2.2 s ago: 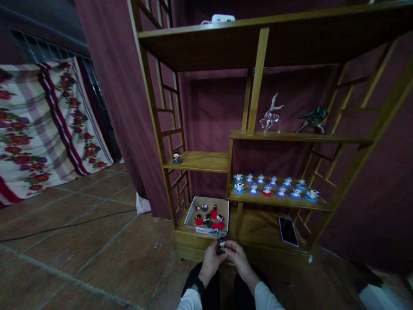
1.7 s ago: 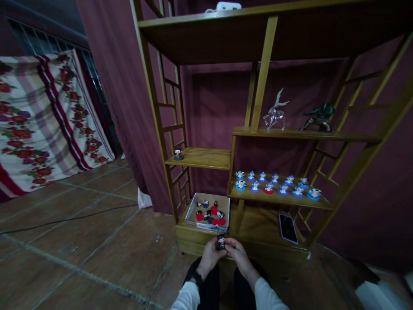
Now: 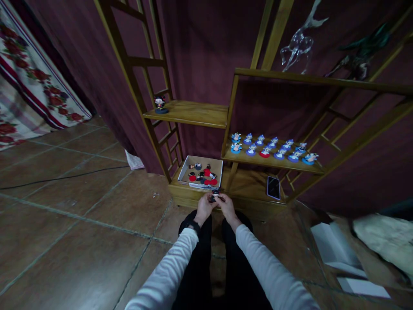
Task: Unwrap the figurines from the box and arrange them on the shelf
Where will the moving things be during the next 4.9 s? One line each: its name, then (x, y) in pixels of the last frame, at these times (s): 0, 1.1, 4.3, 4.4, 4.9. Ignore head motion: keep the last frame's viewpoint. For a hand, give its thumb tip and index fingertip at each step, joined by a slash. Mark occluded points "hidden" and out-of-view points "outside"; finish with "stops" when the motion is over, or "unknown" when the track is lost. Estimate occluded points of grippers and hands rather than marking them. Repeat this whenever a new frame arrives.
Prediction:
Nezha figurine with hair buns on a dark base: (214, 196) (207, 190) hidden (215, 113) (215, 114)
left hand: (219, 203)/(215, 196) (214, 197)/(210, 186) unknown
right hand: (216, 198)/(216, 196) (218, 195)/(215, 191) (236, 210)/(234, 206) stops

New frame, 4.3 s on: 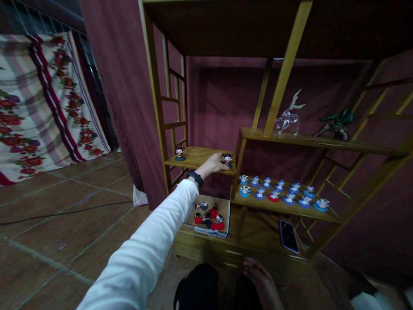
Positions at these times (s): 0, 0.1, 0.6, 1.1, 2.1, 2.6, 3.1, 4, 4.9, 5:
right hand: (252, 268)/(249, 263) (252, 268)/(249, 263) (254, 269)/(250, 264) (255, 268)/(251, 262) (232, 243)/(228, 243) (231, 243)/(227, 242) (230, 244)/(225, 245) (231, 250)/(225, 250) stops

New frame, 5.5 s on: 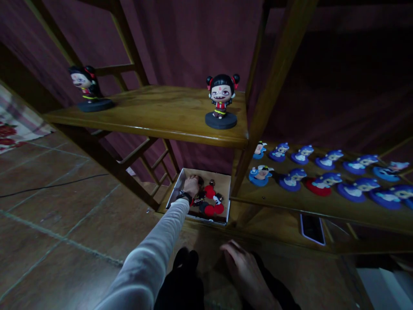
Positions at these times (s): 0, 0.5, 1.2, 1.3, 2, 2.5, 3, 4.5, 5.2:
round dark gray figurine base: (194, 190) (191, 196) (216, 259) (214, 256) (209, 239) (190, 233) (173, 225) (213, 262) (224, 283)
small black-haired figurine in dark clothes: (200, 198) (200, 198) (200, 198) (200, 198) (200, 198) (200, 198) (200, 198) (228, 247) (237, 260)
left hand: (200, 186)/(199, 181) (195, 199)/(191, 198) (213, 247)/(221, 253) (212, 247)/(220, 252) (210, 242)/(211, 240) (196, 229)/(196, 228) (176, 222)/(177, 220) (211, 260)/(215, 256) (222, 281)/(225, 280)
right hand: (229, 255)/(218, 250) (229, 257)/(220, 255) (220, 263)/(216, 249) (219, 260)/(216, 252) (222, 239)/(216, 235) (219, 222)/(213, 219) (202, 199)/(199, 196) (233, 260)/(228, 248) (232, 283)/(232, 267)

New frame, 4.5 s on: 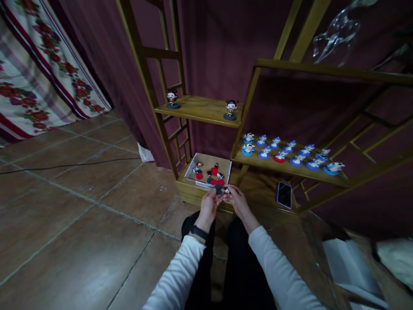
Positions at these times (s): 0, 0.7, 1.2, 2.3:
round dark gray figurine base: (218, 190) (223, 203) stops
small black-haired figurine in dark clothes: (226, 190) (231, 201) stops
left hand: (217, 189)/(219, 188) (222, 202)/(224, 202) (222, 202)/(223, 202) (225, 204)/(226, 203)
right hand: (229, 187)/(226, 186) (227, 202)/(228, 199) stops

